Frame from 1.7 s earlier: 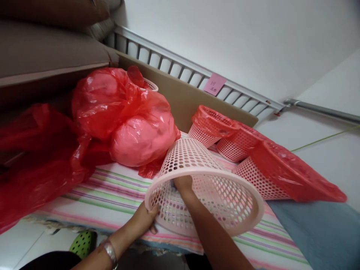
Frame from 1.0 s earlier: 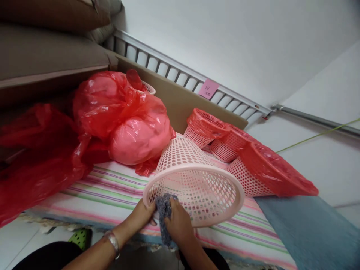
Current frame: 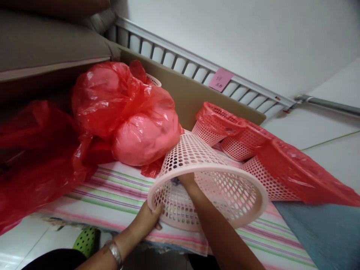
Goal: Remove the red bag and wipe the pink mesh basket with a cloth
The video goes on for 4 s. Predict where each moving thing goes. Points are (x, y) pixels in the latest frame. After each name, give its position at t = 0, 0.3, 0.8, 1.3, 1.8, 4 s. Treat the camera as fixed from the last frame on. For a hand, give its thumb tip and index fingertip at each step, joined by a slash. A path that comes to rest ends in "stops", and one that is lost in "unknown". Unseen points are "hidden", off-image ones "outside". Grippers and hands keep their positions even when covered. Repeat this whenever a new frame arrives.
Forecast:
gray-purple cloth: (177, 175) (171, 217) (173, 188) (172, 204) (171, 226) hidden
right hand: (176, 166)/(176, 163) (176, 217)/(176, 198) (177, 183)/(177, 177) unknown

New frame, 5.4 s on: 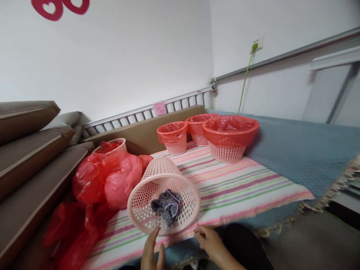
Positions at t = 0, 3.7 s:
pink mesh basket: (164, 197) (169, 188)
right hand: (194, 233)/(191, 232) (193, 187)/(189, 184)

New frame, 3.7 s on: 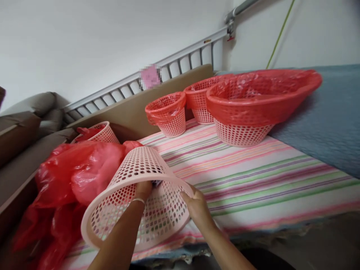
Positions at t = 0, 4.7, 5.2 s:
pink mesh basket: (141, 199) (138, 197) (142, 206)

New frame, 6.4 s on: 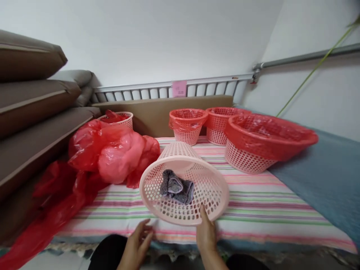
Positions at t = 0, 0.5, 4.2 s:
pink mesh basket: (183, 184) (181, 181) (174, 179)
gray-purple cloth: (177, 187) (177, 187) (164, 178)
left hand: (152, 230)/(153, 221) (151, 184)/(154, 180) (149, 188)/(153, 186)
right hand: (201, 205)/(200, 200) (173, 216)/(173, 206) (164, 176)/(166, 169)

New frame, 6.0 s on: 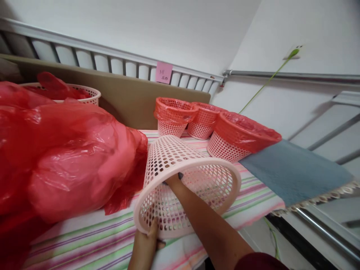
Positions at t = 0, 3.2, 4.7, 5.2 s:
pink mesh basket: (181, 186) hidden (170, 193) (171, 190)
gray-purple cloth: (175, 175) (154, 232) (153, 232) (153, 209)
right hand: (159, 166)/(158, 160) (159, 237)/(156, 219) (158, 234)/(157, 218) unknown

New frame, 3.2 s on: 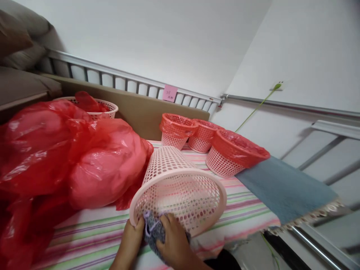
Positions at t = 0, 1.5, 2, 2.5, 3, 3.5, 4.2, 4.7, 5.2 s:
gray-purple cloth: (156, 231) (155, 230) (156, 210) (156, 195) (161, 233) (168, 188) (152, 241) (153, 197) (151, 201)

